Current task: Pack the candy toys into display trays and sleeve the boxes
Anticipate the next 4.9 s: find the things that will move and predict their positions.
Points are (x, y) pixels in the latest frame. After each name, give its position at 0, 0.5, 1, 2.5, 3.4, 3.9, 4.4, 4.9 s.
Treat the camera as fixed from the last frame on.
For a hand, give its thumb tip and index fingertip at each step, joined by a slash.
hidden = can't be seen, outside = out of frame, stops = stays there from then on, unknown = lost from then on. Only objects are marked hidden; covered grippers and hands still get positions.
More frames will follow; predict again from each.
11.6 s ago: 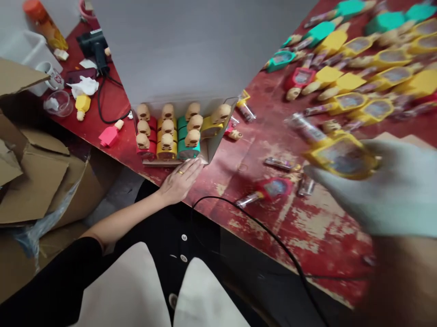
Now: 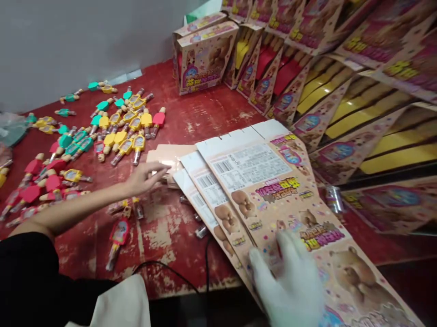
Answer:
empty pink bear-print display box with white inside: (294, 218) (295, 218) outside outside outside (17, 289) (9, 288) (32, 278)
left hand: (167, 171)/(172, 171) (42, 287)/(59, 267) outside unknown
right hand: (250, 246)/(275, 224) (268, 205)/(263, 200) outside/(47, 229) outside (20, 302)/(29, 288) unknown

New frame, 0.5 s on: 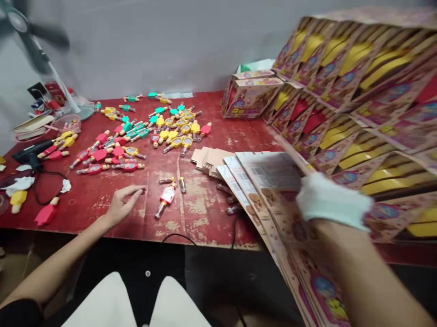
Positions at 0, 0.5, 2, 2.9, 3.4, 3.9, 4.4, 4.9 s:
empty pink bear-print display box with white inside: (321, 191) (154, 178) (48, 226) (83, 213) (94, 204) (89, 202) (99, 204) (100, 204)
left hand: (140, 192)/(145, 189) (102, 157)/(121, 143) unknown
right hand: (305, 179)/(297, 184) (203, 139)/(209, 135) outside/(33, 199) (97, 212)/(99, 208) unknown

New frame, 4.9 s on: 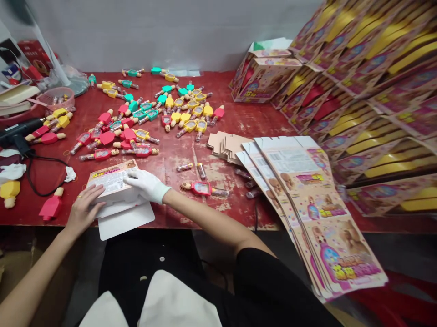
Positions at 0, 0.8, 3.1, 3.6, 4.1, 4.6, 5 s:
empty pink bear-print display box with white inside: (117, 193) (121, 190) (123, 170) (125, 172) (128, 175) stops
tan cardboard insert: hidden hidden (226, 144) (255, 90) (225, 183) (208, 202) (207, 200)
left hand: (106, 202)/(106, 188) (112, 201)/(81, 190) (145, 213)/(143, 213) unknown
right hand: (135, 191)/(125, 182) (130, 187)/(128, 174) (212, 144)/(218, 143) (280, 86)/(289, 69) (179, 247)/(173, 229) (238, 206)/(287, 180) (213, 205)/(254, 167)

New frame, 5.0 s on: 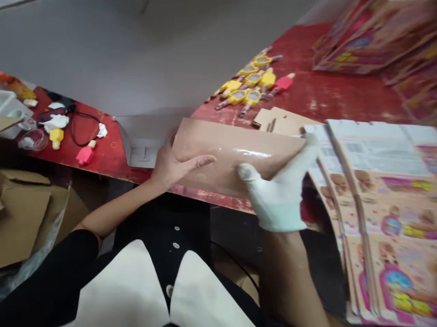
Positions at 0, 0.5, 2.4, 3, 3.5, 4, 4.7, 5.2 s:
empty pink bear-print display box with white inside: (150, 132) (150, 132) (150, 132) (133, 144) (141, 135) (132, 114) (158, 133) (162, 124)
tan cardboard insert: (236, 159) (185, 177) (189, 195) (172, 129) (155, 69) (149, 134) (163, 106) (164, 149)
left hand: (211, 157)/(187, 130) (149, 162)/(145, 141) (175, 199)/(168, 171) (135, 154)/(135, 154) (143, 167)/(134, 151) (114, 140)/(87, 110) (144, 130)/(128, 112) (145, 166)/(121, 152)
right hand: (242, 166)/(316, 129) (206, 182)/(215, 155) (198, 203)/(199, 183) unknown

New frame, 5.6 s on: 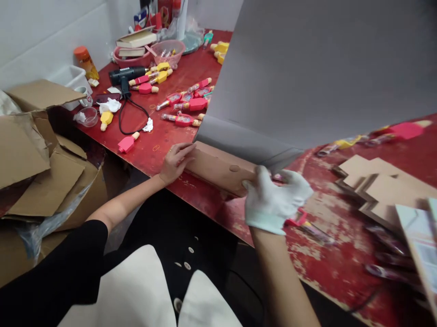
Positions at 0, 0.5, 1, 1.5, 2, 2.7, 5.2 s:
empty pink bear-print display box with white inside: (242, 141) (257, 148) (263, 148) (253, 147) (248, 143) (257, 146) (164, 144)
tan cardboard insert: (222, 170) (232, 167) (235, 172) (230, 167) (230, 169) (222, 164) (159, 166)
left hand: (192, 156)/(195, 144) (208, 149)/(209, 134) (207, 161)/(206, 143) (200, 157)/(195, 149) (201, 164)/(199, 154) (191, 151)/(205, 144) (142, 170)/(142, 162)
right hand: (245, 179)/(253, 168) (251, 184)/(266, 173) (254, 185)/(269, 174) (268, 173)/(309, 157) (277, 158)/(281, 145) (234, 163)/(255, 143) unknown

